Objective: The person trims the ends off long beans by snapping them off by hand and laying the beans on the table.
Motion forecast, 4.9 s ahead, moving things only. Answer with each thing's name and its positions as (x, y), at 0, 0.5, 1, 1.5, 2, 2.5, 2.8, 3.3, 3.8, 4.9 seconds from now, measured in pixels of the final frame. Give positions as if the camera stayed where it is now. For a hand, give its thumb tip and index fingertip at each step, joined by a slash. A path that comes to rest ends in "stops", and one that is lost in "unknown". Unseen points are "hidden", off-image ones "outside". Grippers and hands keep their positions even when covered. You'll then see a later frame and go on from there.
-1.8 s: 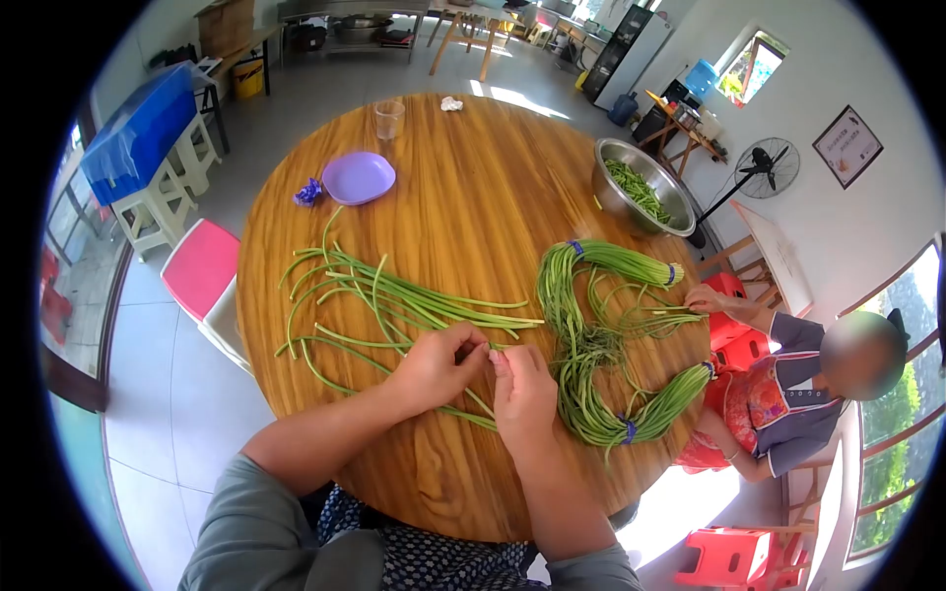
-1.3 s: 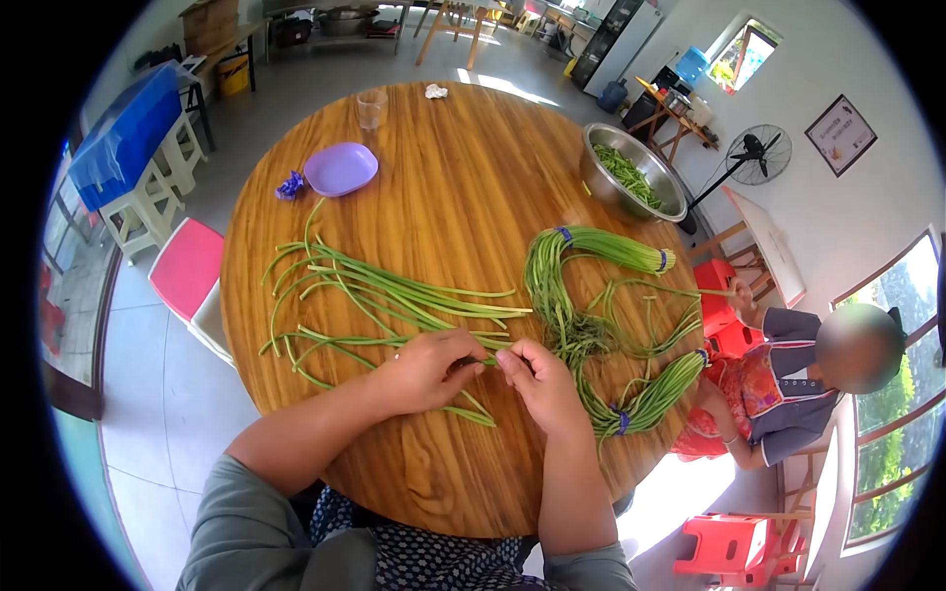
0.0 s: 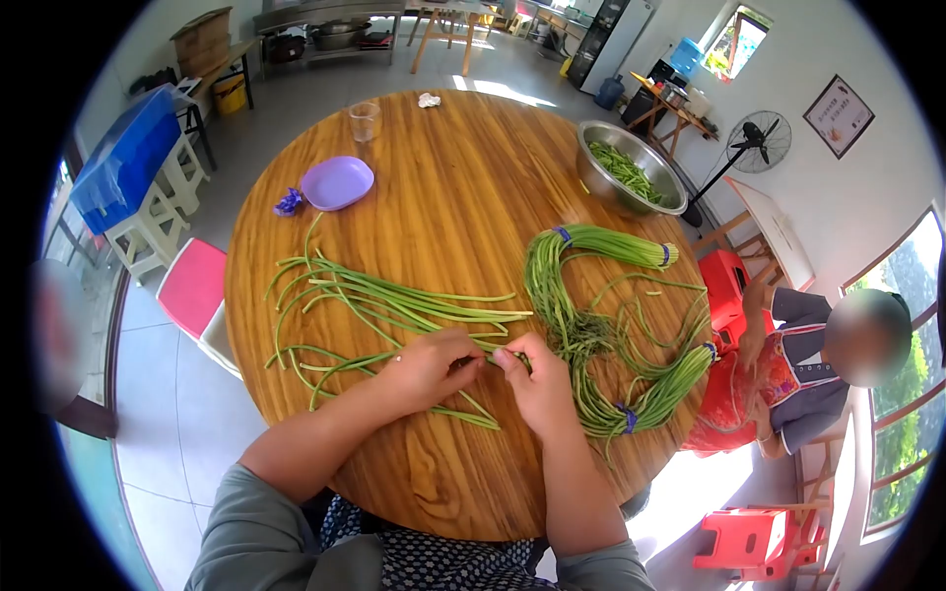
long green bean: (399, 356) (442, 336) (477, 355) (464, 349) (496, 365) (497, 366) (484, 354) (498, 367) (473, 374) hidden
left hand: (479, 365)/(477, 356) (462, 324)/(469, 314) (484, 367)/(484, 356) (466, 341)/(459, 341) (500, 388)/(494, 362) (489, 376)/(483, 369) (477, 363)/(471, 354) (483, 381)/(482, 371) (483, 389)/(484, 379) (478, 375)/(488, 360)
right hand: (494, 355)/(500, 361) (544, 331)/(536, 333) (494, 344)/(495, 359) (468, 355)/(479, 363) (557, 328)/(548, 332) (548, 329)/(534, 336) (517, 339)/(510, 344) (515, 340)/(519, 340) (634, 309)/(618, 312) (674, 444)/(680, 435)

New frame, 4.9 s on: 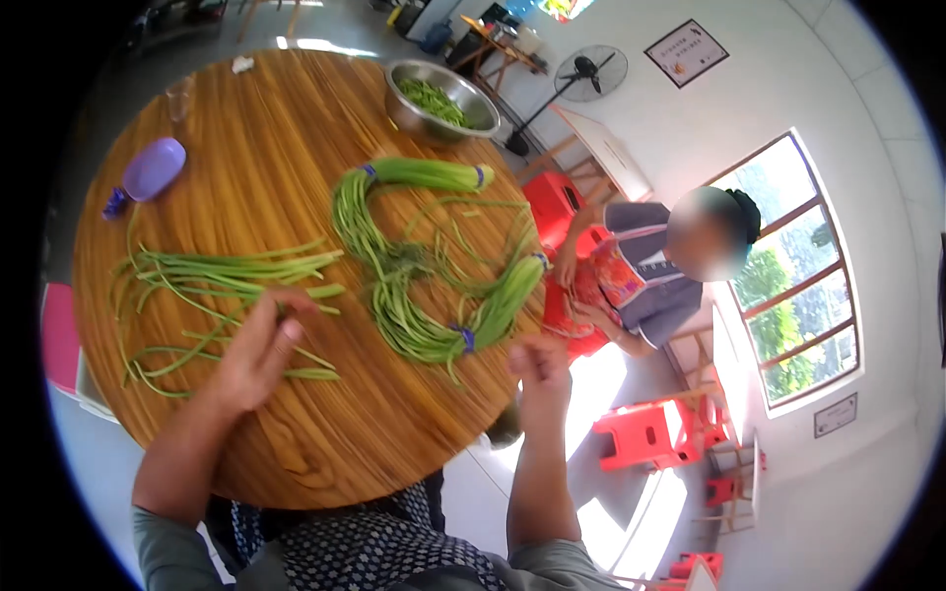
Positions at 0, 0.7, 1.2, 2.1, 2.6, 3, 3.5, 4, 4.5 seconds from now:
long green bean: hidden (281, 287) (259, 322) (280, 317) (276, 327) (280, 320) (273, 326) (250, 332) (269, 301)
long green bean: hidden (216, 324) (208, 359) stops
left hand: (294, 322)/(301, 305) (283, 307)/(300, 266) (277, 310)/(279, 290) (298, 306)/(294, 289) (299, 306)/(294, 294) (297, 310)/(296, 294) (287, 297)/(297, 294) (258, 275)/(266, 267) (264, 282)/(276, 276)
right hand: (517, 350)/(522, 341) (555, 329)/(556, 319) (299, 295)/(310, 307) (311, 301)/(315, 300) (394, 250)/(389, 246) (329, 289)/(326, 299) (314, 309)/(320, 311) (499, 306)/(495, 302) (568, 381)/(573, 373)

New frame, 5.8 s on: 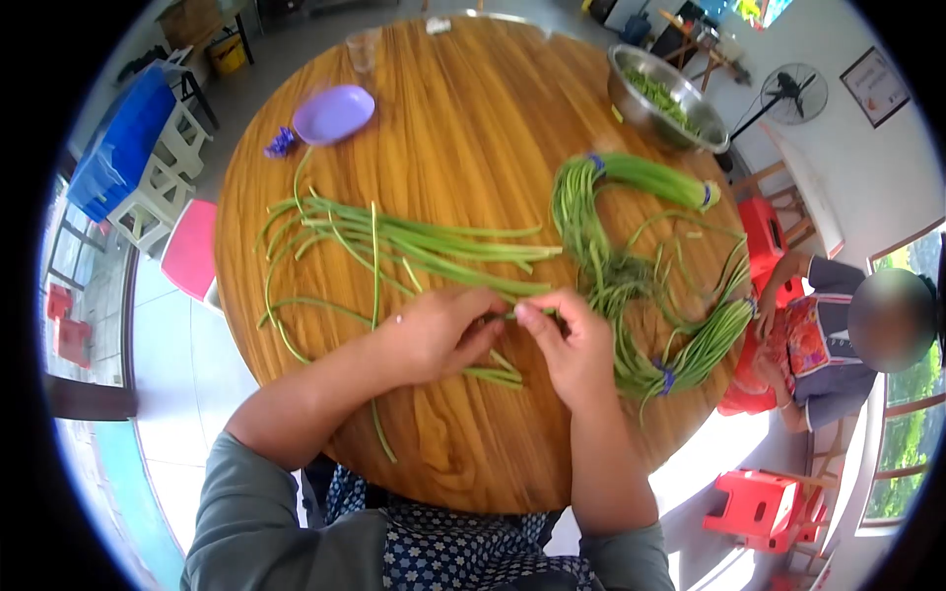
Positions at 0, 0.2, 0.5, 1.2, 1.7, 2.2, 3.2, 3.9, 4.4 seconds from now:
long green bean: (476, 315) (480, 310) (464, 287) (485, 299) (510, 305) (429, 279) (482, 309) (506, 347) (515, 312)
left hand: (497, 329)/(501, 311) (495, 318)/(493, 297) (484, 289)/(475, 276) (495, 306)/(494, 298) (496, 309)/(501, 296) (424, 223)/(434, 216) (491, 312)/(507, 282) (497, 355)/(504, 353) (502, 336)/(505, 323)
right hand: (524, 309)/(525, 308) (515, 310)/(518, 306) (492, 312)/(495, 298) (612, 281)/(611, 275) (538, 311)/(538, 313) (533, 314)/(536, 318) (762, 423)/(755, 419) (532, 308)/(528, 318) (540, 299)/(542, 314)

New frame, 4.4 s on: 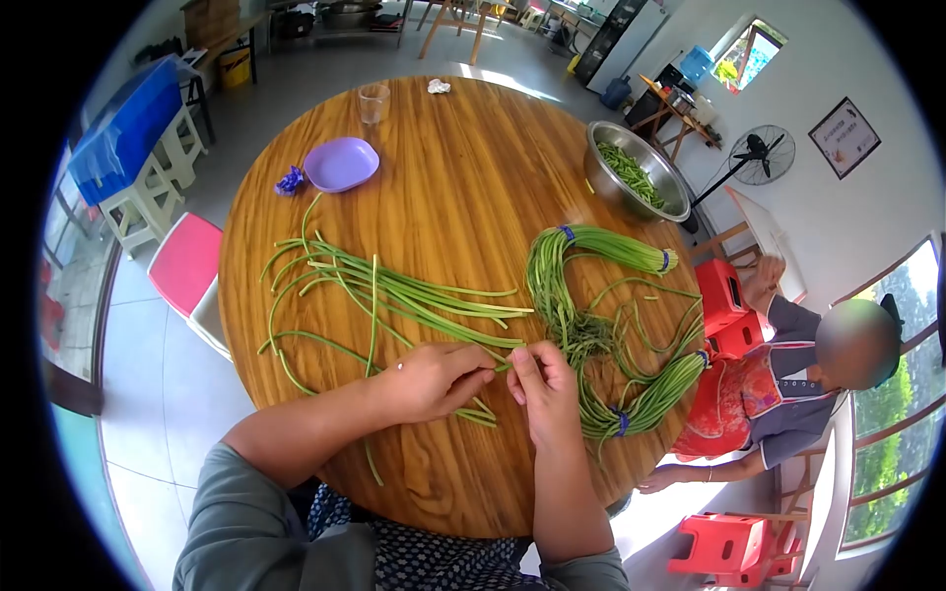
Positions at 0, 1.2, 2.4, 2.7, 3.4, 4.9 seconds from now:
long green bean: (497, 359) (475, 349) (453, 338) (475, 349) (532, 396) (488, 356)
left hand: (486, 378)/(488, 368) (484, 357)/(486, 348) (455, 314)/(467, 307) (475, 341)/(488, 329) (517, 397)/(517, 387) (480, 365)/(474, 362)
right hand: (518, 350)/(518, 362) (595, 340)/(593, 333) (718, 427)/(712, 426) (702, 482)/(705, 481) (546, 411)/(559, 406) (503, 356)/(513, 368)

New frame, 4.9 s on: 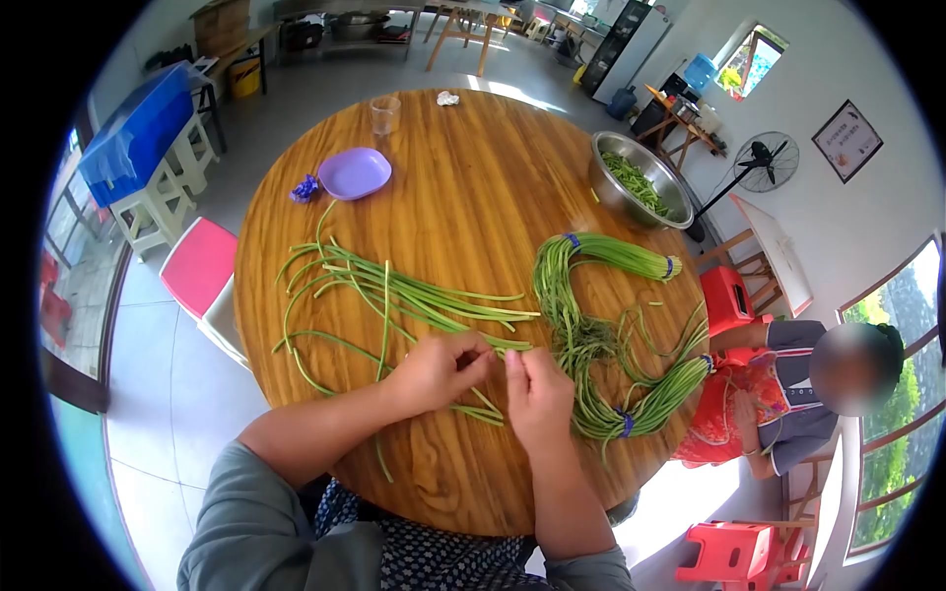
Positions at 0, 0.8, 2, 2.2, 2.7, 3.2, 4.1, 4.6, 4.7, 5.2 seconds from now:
long green bean: (495, 355) (509, 361) (507, 374) (505, 360) (496, 363) (515, 371) (496, 352) (445, 315) (441, 315) (484, 355)
left hand: (488, 364)/(482, 361) (496, 373)/(496, 365) (500, 374)/(503, 378) (493, 360)/(496, 366) (490, 370)/(491, 365) (487, 382)/(497, 376) (486, 351)/(489, 349) (445, 296)/(449, 302) (438, 295)/(443, 300) (485, 361)/(501, 341)
right hand: (510, 355)/(519, 367) (527, 348)/(522, 365) (517, 348)/(509, 365) (527, 350)/(518, 359) (501, 373)/(506, 370) (539, 346)/(534, 352) (517, 365)/(514, 358) (523, 388)/(527, 382) (586, 387)/(586, 377) (693, 505)/(694, 504)

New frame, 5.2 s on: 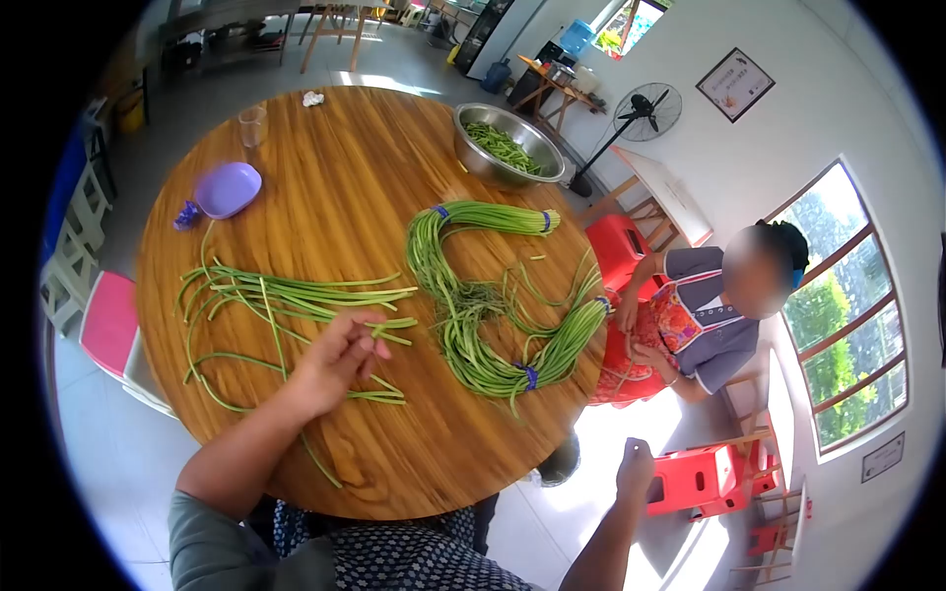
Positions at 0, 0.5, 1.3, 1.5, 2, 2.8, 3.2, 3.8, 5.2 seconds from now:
long green bean: (367, 337) (448, 397) hidden hidden hidden hidden hidden hidden hidden
long green bean: (287, 380) (287, 380) (287, 380) (287, 380) (291, 381) (278, 343) (312, 347) (327, 350) (374, 343)
left hand: (369, 342)/(379, 320) (420, 402)/(429, 355) (346, 333)/(348, 298) (346, 326)/(344, 295) (248, 250)/(248, 232) (336, 367)/(346, 352) (342, 349)/(353, 329) (348, 355)/(347, 342) (366, 349)/(371, 331)
right hand: (629, 442)/(630, 440) (471, 379)/(462, 387) (565, 139)/(549, 149) (513, 182)/(510, 173) (298, 451)/(313, 439) (372, 342)/(378, 340) (430, 289)/(424, 284) (375, 348)/(375, 346) (391, 317)/(378, 332)

